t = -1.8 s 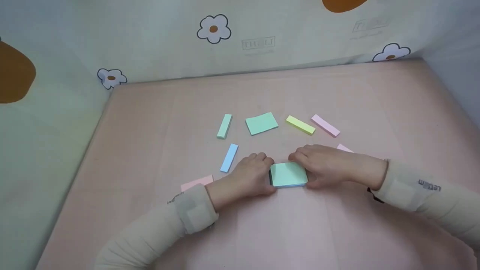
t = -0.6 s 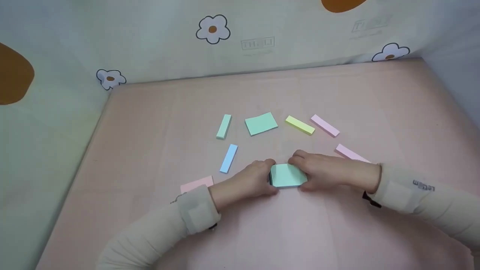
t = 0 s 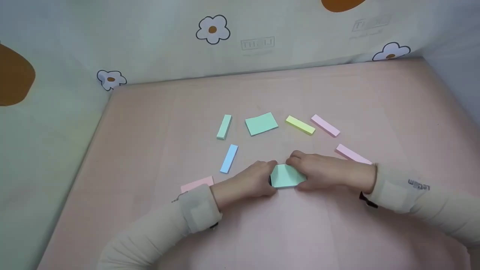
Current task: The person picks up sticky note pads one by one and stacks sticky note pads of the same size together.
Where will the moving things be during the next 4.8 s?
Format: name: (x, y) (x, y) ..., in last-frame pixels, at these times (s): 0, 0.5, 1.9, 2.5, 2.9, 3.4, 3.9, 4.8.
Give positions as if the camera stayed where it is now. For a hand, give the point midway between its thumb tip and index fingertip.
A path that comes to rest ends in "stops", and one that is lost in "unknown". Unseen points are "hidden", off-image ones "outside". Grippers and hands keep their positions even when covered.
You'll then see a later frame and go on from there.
left hand: (273, 180) (274, 182) (274, 182) (274, 183) (270, 174) (234, 141) (239, 146) (238, 150)
right hand: (290, 178) (294, 178) (294, 179) (295, 178) (292, 172) (278, 123) (265, 125) (266, 125)

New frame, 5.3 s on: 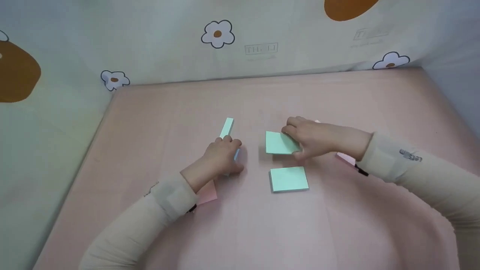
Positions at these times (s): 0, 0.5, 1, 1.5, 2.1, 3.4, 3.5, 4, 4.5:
green sticky note pad: (282, 143) (290, 170) (290, 177) stops
left hand: (237, 158) (247, 165) (257, 171) (269, 178) (274, 184) stops
right hand: (285, 145) (295, 172) (294, 178) (294, 180) (303, 180) (302, 177) (301, 177) stops

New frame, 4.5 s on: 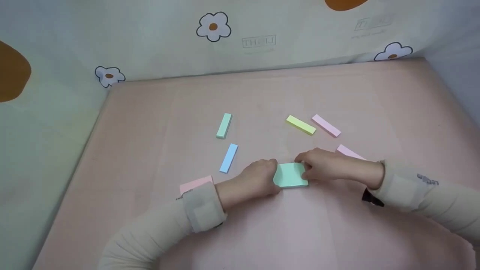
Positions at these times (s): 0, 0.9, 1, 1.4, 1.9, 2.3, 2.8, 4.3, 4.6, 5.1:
pink sticky note pad: (195, 184) (195, 184) (195, 184) (195, 184) (195, 184) (195, 184) (195, 184) (204, 190) stops
left hand: (274, 183) (274, 183) (274, 183) (273, 184) (272, 182) (273, 183) (266, 173) (197, 193) (199, 191) (202, 193)
right hand: (297, 173) (298, 179) (298, 182) (300, 180) (300, 179) (301, 178) (310, 169) (365, 166) (368, 164) (364, 158)

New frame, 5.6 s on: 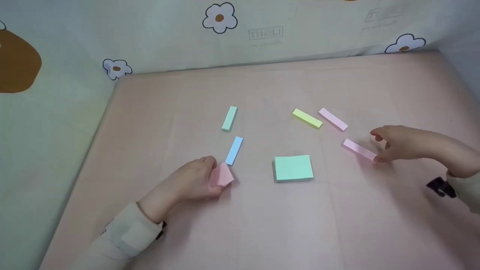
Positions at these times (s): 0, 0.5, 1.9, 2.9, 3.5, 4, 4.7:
pink sticky note pad: (221, 175) (254, 162) (304, 166) (295, 167) stops
left hand: (215, 181) (248, 164) (296, 170) (281, 172) stops
right hand: (368, 150) (362, 152) (354, 156) (305, 167) stops

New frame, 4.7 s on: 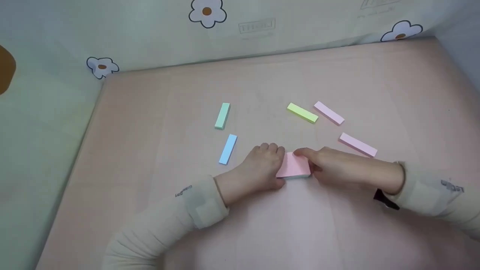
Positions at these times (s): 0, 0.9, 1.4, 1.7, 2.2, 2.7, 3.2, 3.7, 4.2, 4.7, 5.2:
left hand: (279, 169) (275, 164) (275, 165) (275, 165) (275, 164) (275, 164) (272, 171) (271, 172) (271, 172) (248, 153) (220, 160)
right hand: (303, 165) (295, 161) (295, 162) (295, 163) (299, 159) (300, 160) (302, 163) (304, 166) (303, 165) (320, 145) (364, 128)

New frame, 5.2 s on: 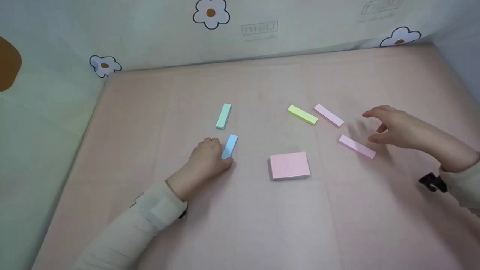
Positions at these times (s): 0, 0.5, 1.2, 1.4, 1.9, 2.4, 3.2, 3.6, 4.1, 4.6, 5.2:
narrow blue sticky note pad: (229, 148) (233, 146) (277, 128) stops
narrow green sticky note pad: (223, 116) (223, 116) (223, 116) (223, 116) (223, 116) (225, 106) (221, 113) stops
left hand: (220, 160) (223, 161) (263, 136) (264, 134) (262, 134) (246, 126) (244, 123) (245, 123) (246, 125) stops
right hand: (363, 130) (362, 133) (361, 135) (360, 136) (360, 137) (358, 154) (356, 154) (358, 153) (356, 153) (357, 154) (360, 153)

